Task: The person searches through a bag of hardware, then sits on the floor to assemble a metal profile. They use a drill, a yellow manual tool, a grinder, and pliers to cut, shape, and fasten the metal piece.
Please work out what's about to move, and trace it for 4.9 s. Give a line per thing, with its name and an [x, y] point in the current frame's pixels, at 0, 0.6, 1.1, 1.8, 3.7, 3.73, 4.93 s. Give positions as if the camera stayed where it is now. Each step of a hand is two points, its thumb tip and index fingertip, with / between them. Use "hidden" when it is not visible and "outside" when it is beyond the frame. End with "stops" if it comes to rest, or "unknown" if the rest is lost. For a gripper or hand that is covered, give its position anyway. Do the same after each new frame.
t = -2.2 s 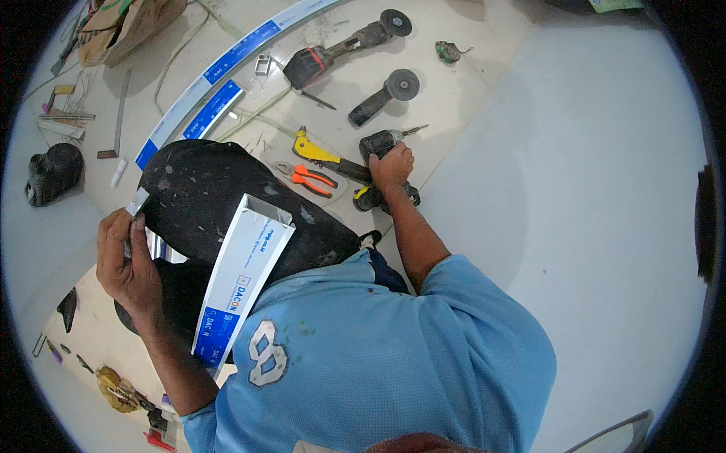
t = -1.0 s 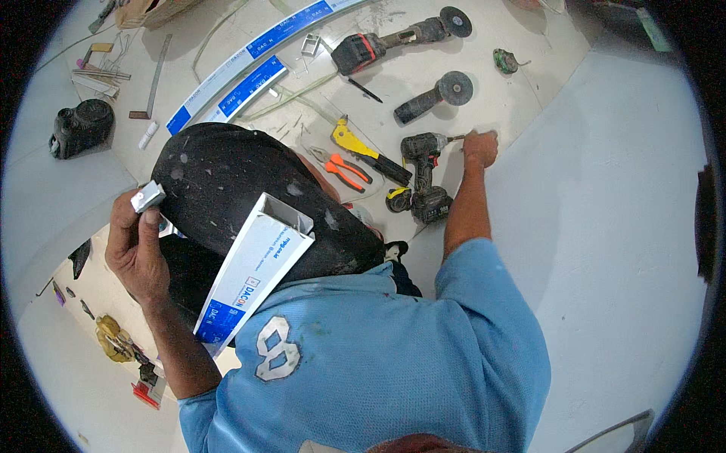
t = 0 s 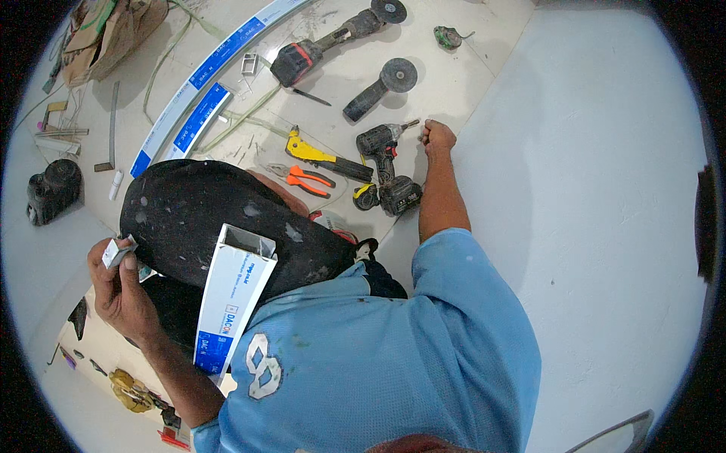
black cordless drill: [385, 162] [385, 162] [385, 162] [385, 162] [395, 143] [398, 142] [251, 140]
orange-handled pliers: [301, 177] [301, 177] [301, 177] [312, 114] [69, 213] [69, 215] [98, 227]
small aluminium bracket: [118, 251] [123, 250] [124, 257] [114, 201] [35, 159] [36, 159] [65, 172]
left hand: [127, 254]/[124, 241] [132, 254]/[128, 239] [134, 256]/[128, 242] [114, 219]/[112, 204] [81, 199]/[103, 201] [81, 201]/[104, 204] [121, 212]/[131, 227]
right hand: [426, 119]/[425, 119] [422, 117]/[422, 122] [384, 119]/[390, 121] [320, 139]/[318, 136] [370, 154]/[400, 137] [373, 152]/[399, 137] [237, 188]/[195, 112]

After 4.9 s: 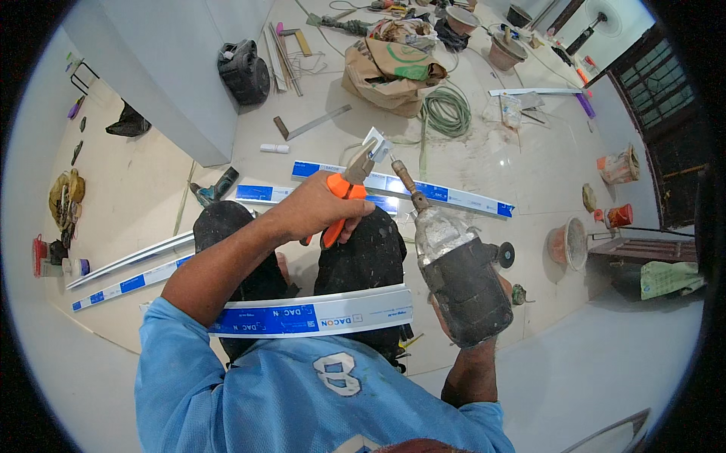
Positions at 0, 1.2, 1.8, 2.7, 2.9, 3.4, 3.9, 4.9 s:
black cordless drill: [457, 272] [459, 272] [460, 272] [462, 293] [461, 291] [469, 290] [464, 297] [402, 270]
orange-handled pliers: [348, 189] [354, 189] [353, 190] [366, 207] [365, 206] [368, 207] [370, 199] [369, 190]
small aluminium bracket: [377, 145] [380, 148] [381, 148] [398, 167] [395, 166] [394, 167] [388, 156] [369, 154]
thin drill bit: [391, 157] [395, 160] [394, 160] [408, 177] [405, 176] [403, 176] [400, 174] [374, 165]
left hand: [372, 210]/[354, 218] [373, 214]/[355, 221] [374, 213]/[355, 221] [378, 226]/[361, 224] [376, 225]/[359, 223] [375, 225]/[358, 224] [373, 221]/[355, 225] [357, 213]/[342, 217]
right hand: [440, 281]/[467, 244] [433, 287]/[465, 239] [429, 285]/[465, 233] [428, 297]/[464, 238] [423, 298]/[473, 237] [422, 291]/[470, 233] [436, 291]/[474, 246] [395, 273]/[409, 255]

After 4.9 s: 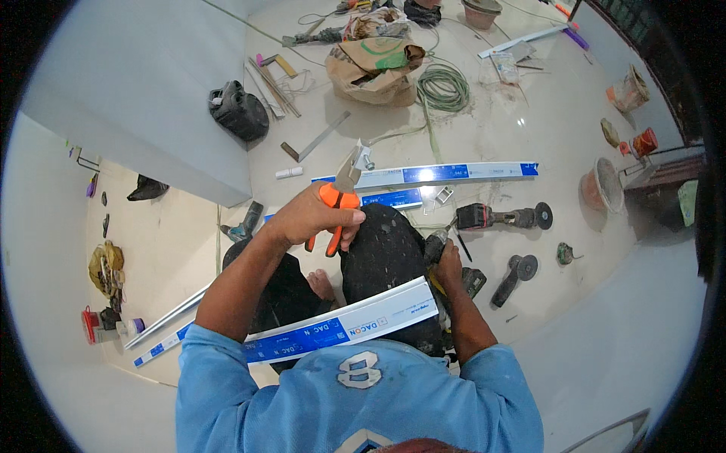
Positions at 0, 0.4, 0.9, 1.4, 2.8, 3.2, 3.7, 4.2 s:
black cordless drill: [445, 258] [442, 296] stops
orange-handled pliers: [340, 196] [357, 204] [377, 215] [366, 200] [321, 237] [331, 229] [400, 193] [404, 228]
small aluminium bracket: [362, 156] [387, 165] [415, 190] [403, 174] [328, 199] [325, 182] [393, 125] [385, 148]
thin drill bit: [370, 165] [401, 182] [436, 215] [426, 199] hidden hidden hidden hidden
left hand: [366, 216]/[354, 223] [377, 230]/[364, 229] [381, 237]/[370, 222] [370, 218]/[358, 206] [319, 262]/[319, 265] [341, 254]/[344, 255] [343, 124]/[387, 124] [360, 141]/[390, 138]
right hand: [439, 263]/[448, 242] [428, 183]/[417, 197] [445, 214]/[440, 229] [417, 207]/[429, 208] [452, 311]/[462, 312] [467, 266]/[467, 263] [399, 228]/[406, 191] [400, 268]/[387, 238]

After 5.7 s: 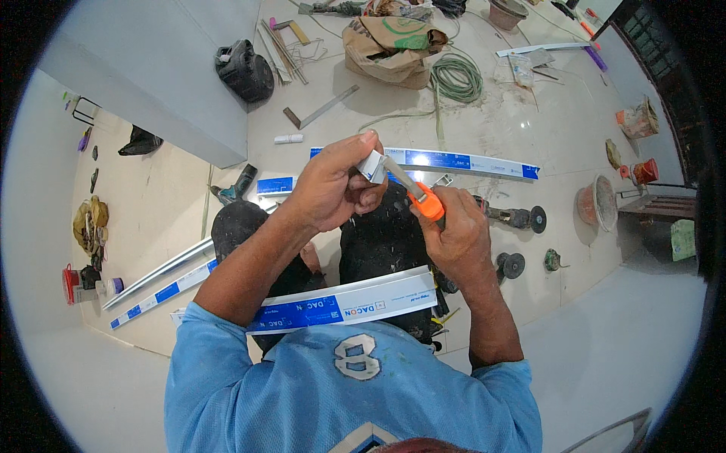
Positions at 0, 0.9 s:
small aluminium bracket: [372, 166] [351, 158]
left hand: [362, 127]/[377, 161] [343, 121]/[350, 168]
right hand: [419, 213]/[431, 198] [422, 295]/[429, 294]

